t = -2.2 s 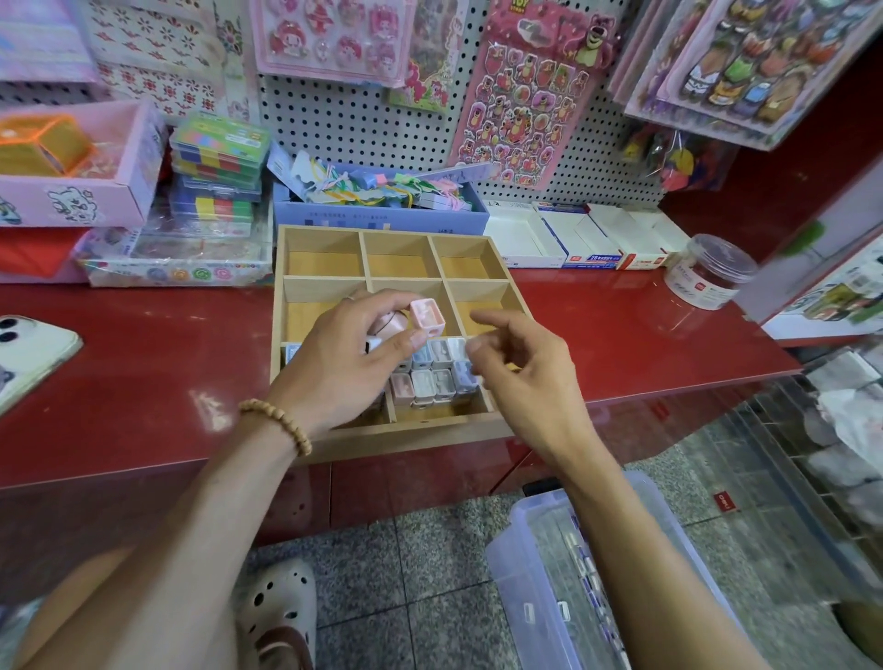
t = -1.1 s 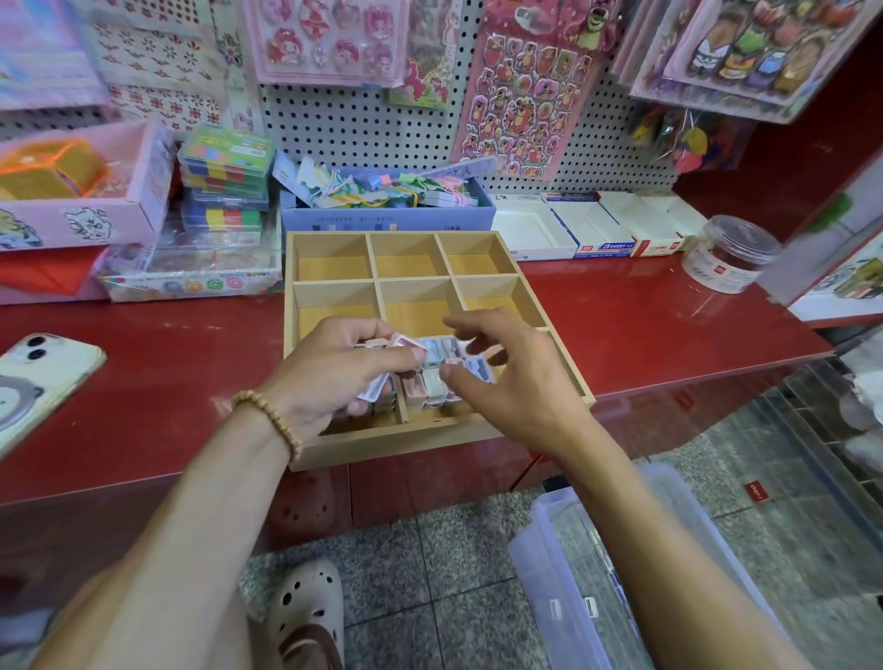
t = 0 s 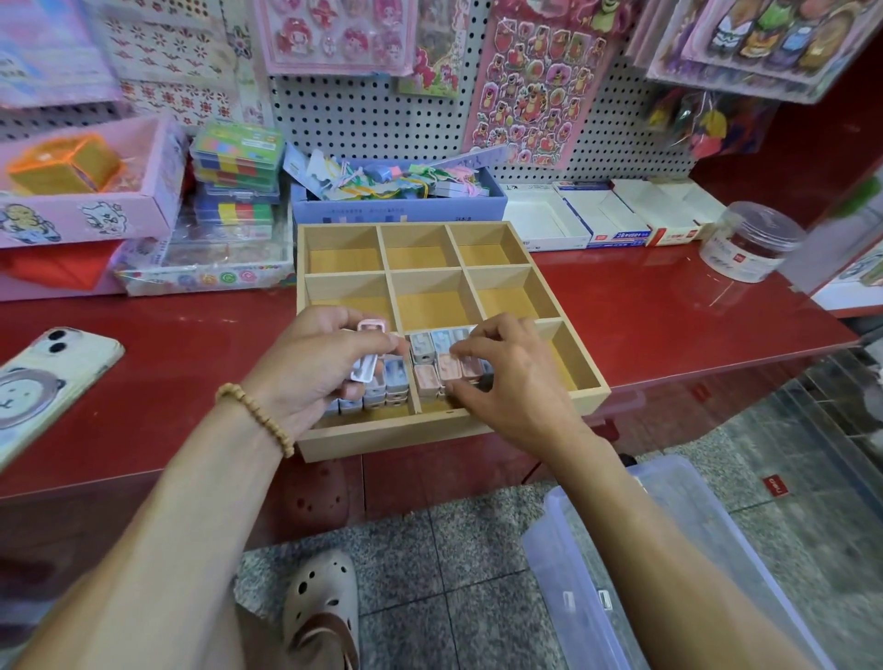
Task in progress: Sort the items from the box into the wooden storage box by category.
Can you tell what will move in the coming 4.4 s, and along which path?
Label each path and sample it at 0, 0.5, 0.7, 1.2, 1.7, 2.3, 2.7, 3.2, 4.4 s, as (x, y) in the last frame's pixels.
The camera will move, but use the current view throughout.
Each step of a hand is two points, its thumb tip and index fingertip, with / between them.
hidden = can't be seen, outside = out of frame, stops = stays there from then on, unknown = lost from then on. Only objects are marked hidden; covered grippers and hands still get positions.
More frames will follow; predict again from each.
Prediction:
small pink eraser: (371, 329) (418, 341) (419, 343) (431, 369) hidden hidden hidden hidden hidden
small white cased eraser: hidden hidden hidden (344, 353) (455, 354) (578, 359) (552, 349) (553, 345) hidden
small white cased eraser: hidden hidden hidden (364, 346) (429, 345) (506, 344) (479, 322) (486, 318) (549, 350)
left hand: (399, 342)/(392, 333) (438, 344)/(432, 352) (435, 343)/(429, 355) (379, 337)/(394, 315) (503, 384)/(514, 336) (569, 352)/(554, 352) (524, 311)/(492, 346) (508, 306)/(500, 339) (561, 350)/(549, 381)
right hand: (448, 378)/(455, 347) (414, 368)/(414, 324) (422, 369)/(419, 334) (426, 381)/(429, 344) (469, 390)/(447, 333) (565, 382)/(564, 342) (549, 359)/(545, 329) (548, 356)/(549, 328) (549, 373)/(557, 329)

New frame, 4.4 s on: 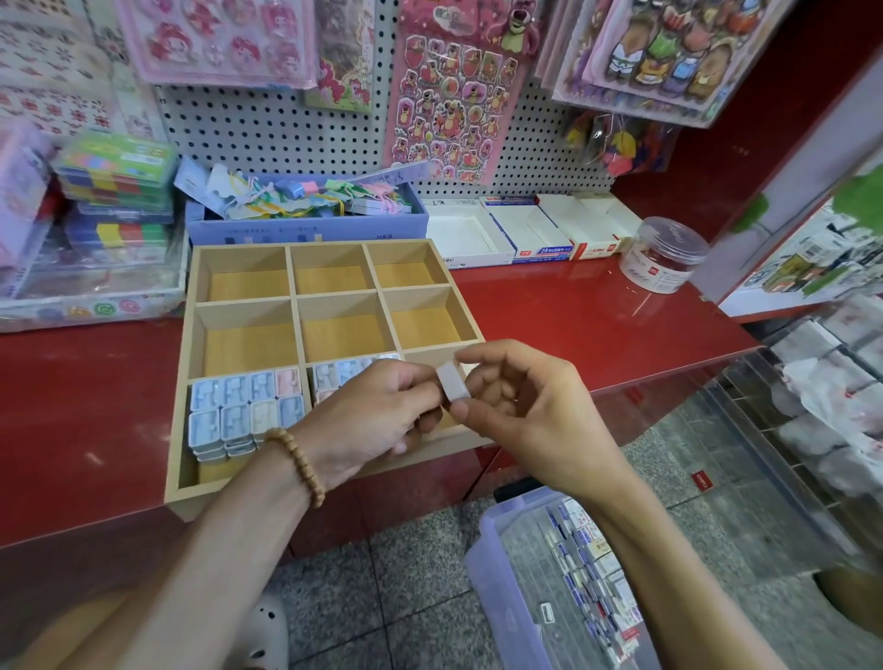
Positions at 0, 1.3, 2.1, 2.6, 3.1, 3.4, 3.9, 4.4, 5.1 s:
small white cased eraser: hidden (414, 369) (464, 383) (458, 366) (440, 379) (439, 372) stops
left hand: (462, 382)/(455, 413) (411, 365)/(403, 354) (469, 394)/(470, 374) (383, 345)/(391, 338) (341, 330)/(349, 322) (342, 333)/(351, 327) (463, 437)/(482, 435) (584, 566)/(604, 573) (544, 542)/(532, 531)
right hand: (447, 408)/(453, 362) (438, 394)/(434, 361) (458, 411)/(465, 365) (450, 379)/(457, 348) (432, 381)/(426, 360) (444, 375)/(442, 353) (751, 455)/(742, 442) (774, 649)/(760, 642) (533, 613)/(540, 605)

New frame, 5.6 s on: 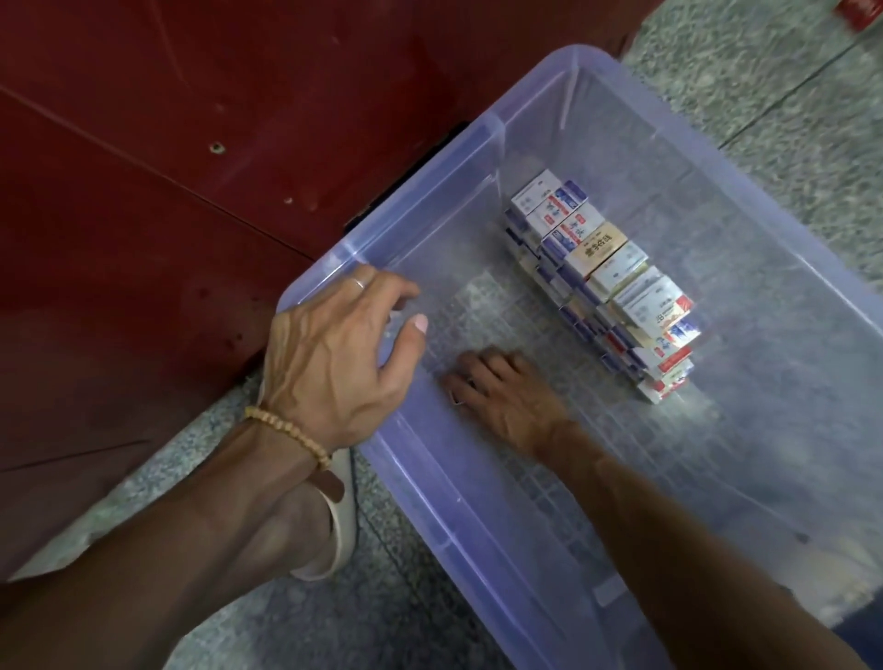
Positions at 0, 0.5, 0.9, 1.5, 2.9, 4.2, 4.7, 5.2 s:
small white cased eraser: (520, 357) (513, 348) (551, 354) hidden hidden hidden hidden hidden
small white cased eraser: (525, 391) (534, 386) (544, 381) hidden hidden hidden hidden hidden
small white cased eraser: (503, 398) (531, 406) (564, 416) hidden hidden hidden hidden hidden
small white cased eraser: (477, 408) (499, 417) (526, 428) hidden hidden hidden hidden hidden
right hand: (463, 390)/(454, 373) (504, 350)/(516, 343) (557, 348)/(508, 344) unknown

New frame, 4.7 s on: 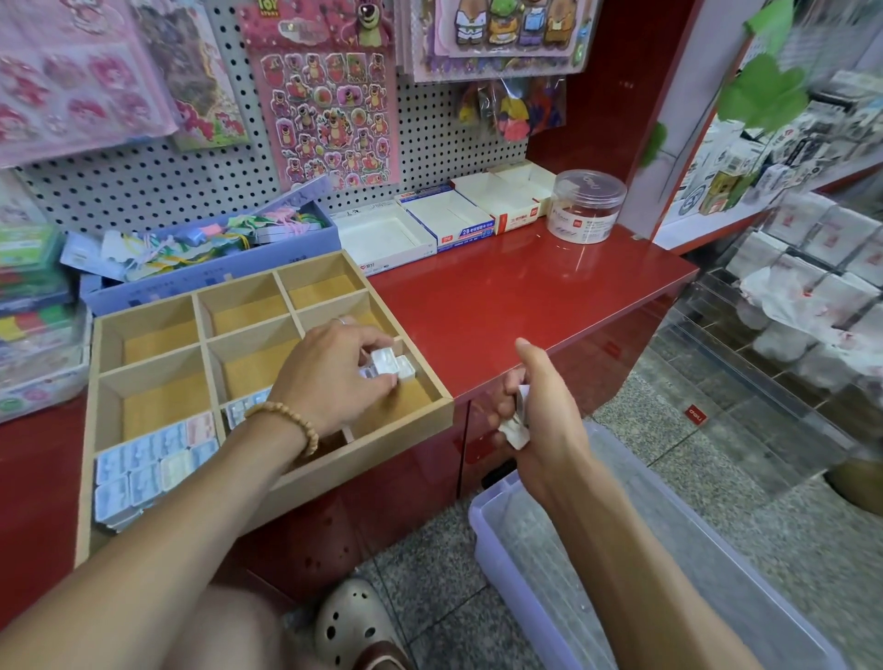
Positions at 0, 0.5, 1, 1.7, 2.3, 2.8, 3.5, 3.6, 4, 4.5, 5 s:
small white cased eraser: (521, 403) (511, 425) (486, 421) (441, 395) (379, 362) (382, 368) hidden hidden hidden (381, 366) (381, 366)
small white cased eraser: (515, 432) (505, 450) (521, 464) (477, 441) (480, 407) (484, 406) (434, 386) (431, 383) (387, 380) (363, 373) (365, 370)
left hand: (399, 371)/(396, 339) (416, 368)/(393, 363) (412, 360)/(400, 340) (455, 419)/(453, 381) (399, 370)/(388, 338) (396, 367)/(385, 352) (448, 404)/(440, 380) (446, 407)/(440, 382) (404, 397)/(400, 371) (383, 372)/(368, 357) (394, 353)/(382, 345)
right hand: (511, 349)/(514, 390) (511, 414)/(475, 407) (479, 423)/(485, 419) (439, 389)/(419, 401) (470, 397)/(464, 397) (480, 403)/(475, 403) (433, 376)/(436, 387) (418, 382)/(425, 389) (420, 377)/(404, 384) (484, 353)/(475, 352) (519, 365)/(505, 363)

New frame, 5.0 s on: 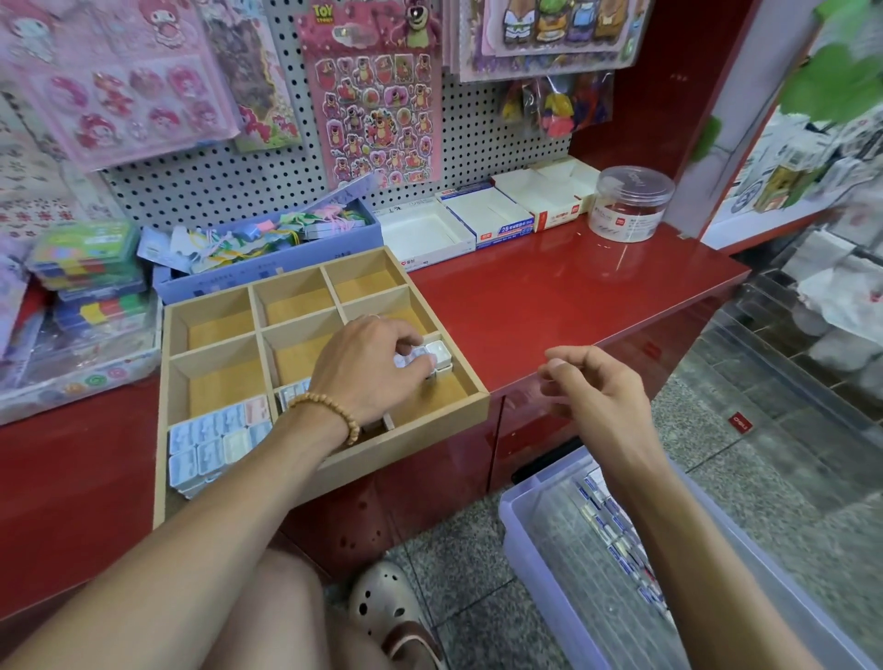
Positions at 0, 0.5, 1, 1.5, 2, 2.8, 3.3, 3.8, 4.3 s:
bunch of red and blue sleeved erasers: hidden (670, 587) (670, 587) (670, 587) (668, 571) (663, 574) (658, 573) (669, 589) (671, 614)
left hand: (434, 347)/(422, 339) (536, 455)/(551, 453) (611, 561)/(616, 563) (596, 546)/(582, 548) (593, 546)/(584, 550) (595, 549)/(584, 552) (594, 549)/(585, 552) (590, 552)/(584, 552) (587, 552)/(582, 550)
right hand: (555, 363)/(541, 360) (739, 481)/(725, 473) (750, 629)/(742, 632) (671, 556)/(671, 572) (669, 528)/(663, 558) (651, 518)/(669, 556) (646, 528)/(672, 557) (655, 550)/(668, 563) (682, 572)/(685, 569)

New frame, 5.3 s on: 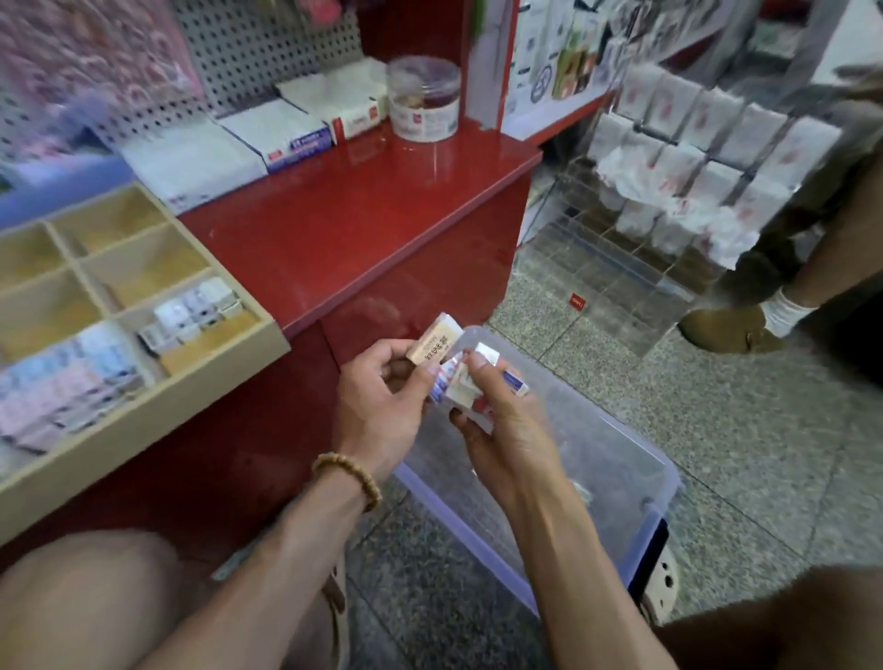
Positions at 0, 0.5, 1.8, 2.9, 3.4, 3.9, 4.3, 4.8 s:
tan sleeved eraser: (435, 341) (196, 252) hidden (48, 280) stops
blue and white sleeved eraser: (444, 378) (218, 292) (52, 242) outside outside outside stops
white eraser with red band: (466, 388) (254, 311) (83, 251) (11, 273) (14, 250) (149, 228) (161, 230) hidden
white rectangular eraser: (486, 355) (269, 257) (95, 203) (48, 228) (79, 238) (205, 227) (206, 229) (99, 206)
bunch of red and blue sleeved erasers: (508, 381) (306, 291) (129, 249) (90, 268) (122, 248) (257, 224) (265, 228) (168, 198)
left hand: (434, 361)/(435, 350) (197, 271)/(195, 260) (28, 223)/(40, 236) outside (25, 264)/(6, 232) (163, 231)/(146, 217) (179, 227)/(164, 211) (84, 196)/(107, 175)
right hand: (464, 360)/(463, 361) (245, 269)/(253, 280) (67, 212)/(76, 221) outside/(39, 260) (48, 238)/(63, 239) (205, 237)/(205, 230) (210, 237)/(218, 232) (100, 214)/(115, 206)

